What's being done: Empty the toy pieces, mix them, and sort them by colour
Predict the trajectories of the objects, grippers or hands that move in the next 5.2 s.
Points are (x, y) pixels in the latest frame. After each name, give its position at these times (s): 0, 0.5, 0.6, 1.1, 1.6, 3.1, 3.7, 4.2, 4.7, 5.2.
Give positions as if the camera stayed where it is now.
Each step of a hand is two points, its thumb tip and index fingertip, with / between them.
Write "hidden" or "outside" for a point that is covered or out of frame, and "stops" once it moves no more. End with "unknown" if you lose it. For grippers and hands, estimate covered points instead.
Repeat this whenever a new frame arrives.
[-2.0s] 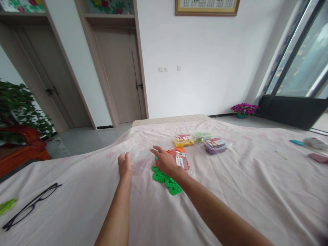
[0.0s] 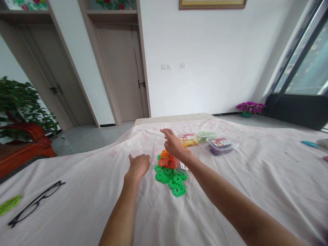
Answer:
clear lid with label: (183, 165) (187, 156) (188, 154) (190, 158) (190, 160) (193, 160) (191, 158) (190, 139) (155, 141) (153, 146)
left hand: (149, 161)/(150, 163) (150, 160)/(148, 155) (147, 153)/(145, 151) (138, 152)/(133, 150) (136, 159)/(136, 154) unknown

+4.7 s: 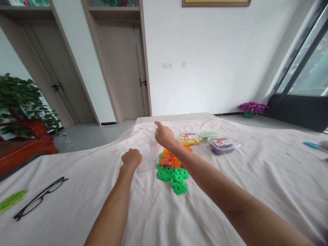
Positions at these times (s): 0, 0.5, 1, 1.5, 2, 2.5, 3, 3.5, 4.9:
clear tub for yellow pieces: (190, 141) (190, 141) (188, 140) (189, 146) (197, 154) (199, 158) (200, 175) (204, 180) (190, 179)
clear lid with label: (189, 136) (189, 136) (187, 136) (189, 141) (195, 149) (197, 152) (198, 168) (202, 172) (193, 166)
pile of yellow toy pieces: (190, 142) (190, 142) (186, 142) (187, 147) (197, 156) (197, 159) (197, 178) (201, 182) (183, 173)
pile of green toy pieces: (173, 177) (173, 177) (173, 177) (180, 176) (182, 180) (186, 181) (186, 188) stops
left hand: (137, 155)/(138, 155) (139, 154)/(141, 153) (153, 150)/(157, 146) (184, 177)/(185, 167) (177, 172)/(179, 167) (176, 171)/(179, 166) (181, 173)/(179, 163) (193, 184)/(182, 162) (187, 177)/(180, 161)
right hand: (159, 131)/(156, 122) (169, 128)/(168, 125) (192, 144)/(188, 140) (191, 148)/(190, 147) (206, 156)/(202, 150) (203, 163)/(201, 161) (216, 188)/(210, 185) (222, 181)/(219, 187) (192, 172)/(187, 169)

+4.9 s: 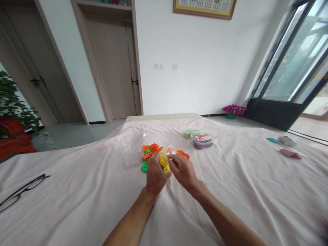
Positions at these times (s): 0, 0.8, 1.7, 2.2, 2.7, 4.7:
clear tub for yellow pieces: (165, 162) (167, 159) (171, 154) (130, 136) (113, 146) (120, 143)
clear lid with label: (171, 154) (183, 150) (182, 151) (186, 149) (182, 150) (182, 150)
pile of yellow toy pieces: (164, 162) (168, 158) (177, 163) (166, 155) stops
left hand: (168, 166)/(161, 152) (167, 166)/(158, 150) (172, 158)/(185, 157) (144, 140)/(114, 130) (123, 144)/(95, 147) (125, 149)/(117, 144)
right hand: (171, 160)/(167, 159) (191, 153)/(191, 150) (183, 158)/(183, 158) (189, 154)/(192, 154) (171, 157)/(173, 161) (135, 136)/(137, 140)

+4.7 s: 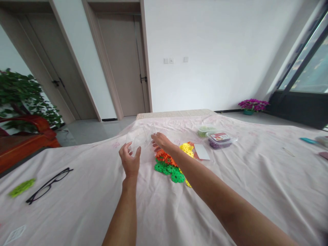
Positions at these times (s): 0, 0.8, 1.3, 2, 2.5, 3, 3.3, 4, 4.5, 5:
clear tub for yellow pieces: (134, 142) (133, 141) (134, 141) (133, 139) (133, 139) (134, 139) (133, 138) (133, 133) stops
left hand: (140, 148)/(132, 143) (137, 150)/(137, 148) (139, 151)/(137, 147) (134, 155)/(137, 148) (136, 153)/(137, 147) (137, 155)/(136, 148) (133, 156)/(136, 147) (130, 153)/(134, 146) stops
right hand: (149, 135)/(151, 139) (166, 139)/(168, 130) (159, 133)/(155, 125) (157, 131)/(154, 124) (157, 143)/(150, 140) (158, 143)/(153, 137) (159, 137)/(155, 130) (156, 139)/(152, 126) (152, 138)/(148, 133) (152, 138)/(147, 138)

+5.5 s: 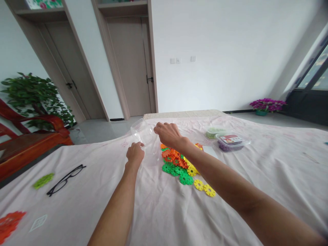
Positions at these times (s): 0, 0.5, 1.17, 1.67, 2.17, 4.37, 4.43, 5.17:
clear plastic tub: (149, 143) (147, 144) (148, 149) (148, 150) (149, 149) (150, 153) stops
clear tub for yellow pieces: (142, 135) (141, 136) (144, 145) (145, 147) (147, 146) (148, 149) stops
clear lid with label: (212, 155) (212, 155) (212, 155) (212, 155) (212, 155) hidden (206, 148) (157, 135)
left hand: (139, 151)/(142, 146) (137, 145)/(140, 148) (134, 148)/(135, 152) (133, 150)/(136, 153) (131, 153)/(139, 151) (144, 148)/(137, 146) stops
right hand: (161, 132)/(157, 134) (160, 132)/(156, 135) (173, 131)/(174, 122) (174, 145)/(174, 140) (167, 140)/(168, 144) unknown

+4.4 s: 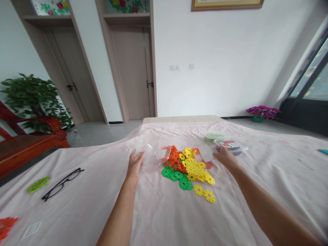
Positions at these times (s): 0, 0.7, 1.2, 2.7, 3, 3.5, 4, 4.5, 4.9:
clear plastic tub: (151, 156) (150, 156) (151, 156) (119, 155) (120, 155) (124, 152) stops
clear lid with label: (164, 154) (164, 154) (164, 154) (126, 149) (126, 149) (128, 146) stops
clear tub for yellow pieces: (148, 153) (148, 153) (148, 153) (115, 154) (116, 154) (119, 151) stops
clear lid with label: (205, 153) (157, 139) (151, 145) (121, 146) (121, 146) (124, 143) stops
pile of yellow toy pieces: (195, 169) (195, 169) (195, 169) (195, 169) (195, 169) (195, 169) (195, 169) (198, 170) (189, 162)
left hand: (144, 152)/(137, 150) (145, 152)/(137, 149) (146, 155)/(134, 151) (114, 164)/(108, 155) (115, 164)/(107, 155) (111, 168)/(105, 160) (141, 180)/(143, 176) (198, 182)/(190, 165) (178, 168)/(177, 160)
right hand: (215, 154)/(215, 149) (159, 128)/(160, 127) (175, 146)/(174, 142) (126, 169)/(130, 156) (129, 168)/(132, 157) (139, 173)/(138, 163) (148, 210)/(140, 204) (204, 166)/(200, 160) (191, 179)/(186, 162)

